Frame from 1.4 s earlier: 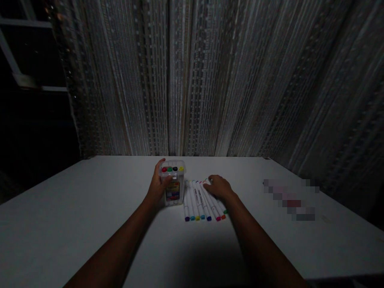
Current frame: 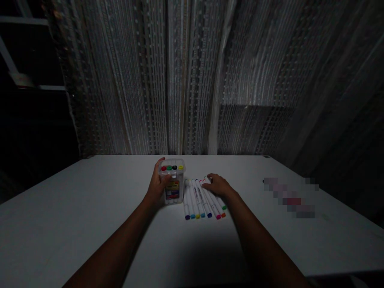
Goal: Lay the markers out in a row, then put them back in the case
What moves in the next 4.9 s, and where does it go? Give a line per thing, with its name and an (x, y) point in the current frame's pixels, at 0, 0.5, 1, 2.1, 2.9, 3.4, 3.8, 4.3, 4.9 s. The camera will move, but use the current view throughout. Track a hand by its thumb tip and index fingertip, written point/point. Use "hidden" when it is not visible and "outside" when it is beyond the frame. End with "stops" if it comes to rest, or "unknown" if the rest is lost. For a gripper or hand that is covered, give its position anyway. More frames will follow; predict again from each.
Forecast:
right hand: (203, 185)/(207, 176) (202, 183)/(207, 178) (200, 188)/(207, 177) (205, 182)/(207, 177) (209, 182)/(209, 180) (204, 181)/(205, 175) (198, 180)/(197, 176) (195, 184)/(192, 183) (191, 186)/(187, 181)

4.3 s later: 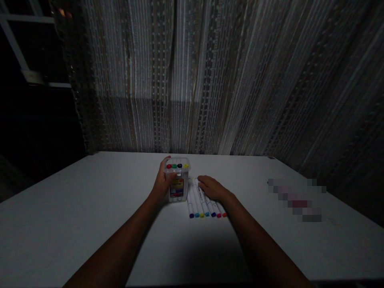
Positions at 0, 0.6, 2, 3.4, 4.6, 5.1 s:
right hand: (199, 183)/(195, 182) (195, 185)/(191, 180) (209, 181)/(208, 177) (208, 182)/(210, 181) stops

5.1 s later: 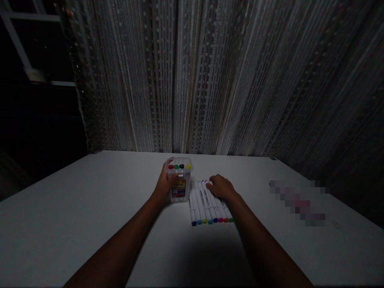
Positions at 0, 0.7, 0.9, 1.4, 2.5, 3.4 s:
right hand: (208, 183)/(209, 180) (208, 183)/(209, 180) (207, 183)/(209, 180) (207, 183)/(209, 180) (207, 183)/(209, 180) (301, 201)/(297, 198)

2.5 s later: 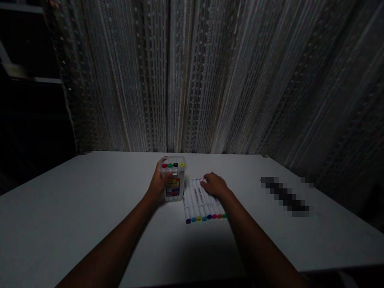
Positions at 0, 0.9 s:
right hand: (201, 181)/(203, 179) (289, 196)/(285, 194)

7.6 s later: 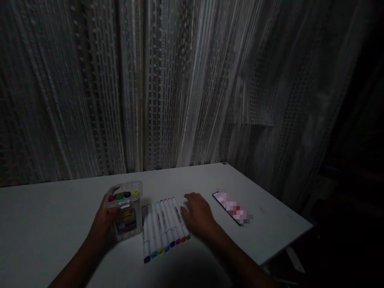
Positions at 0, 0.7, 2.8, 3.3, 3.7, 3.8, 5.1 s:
clear plastic marker case: hidden (126, 213) (106, 218) (106, 218) (106, 218) (106, 218) (124, 212)
smartphone: (230, 208) (231, 201) (229, 199) stops
right hand: (187, 206)/(187, 197) (234, 207)/(242, 200) (190, 177)/(187, 176) (184, 173)/(186, 172) (179, 182)/(177, 185) (174, 185)/(171, 188) (170, 197)/(170, 197)

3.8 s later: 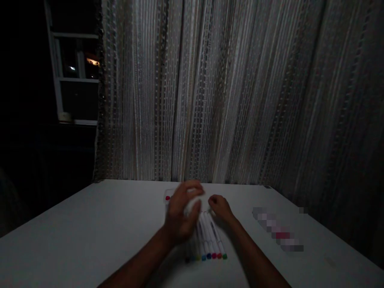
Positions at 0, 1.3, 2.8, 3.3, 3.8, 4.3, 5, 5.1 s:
white marker with green cap: (217, 235) (217, 235) (217, 235) (220, 236) (193, 178) (170, 195) stops
clear plastic marker case: (170, 205) (176, 213) (175, 213) (175, 213) (175, 212) (173, 215) (175, 213) (176, 212)
left hand: (198, 202)/(201, 195) (169, 195)/(171, 187) (172, 199)/(171, 187) (176, 202)/(171, 188) stops
right hand: (211, 200)/(209, 202) (207, 212)/(207, 212) (208, 212)/(207, 211) (215, 217)/(214, 213) (198, 167)/(200, 162) (168, 186)/(168, 191) (181, 181)/(178, 182) (191, 183)/(188, 185)

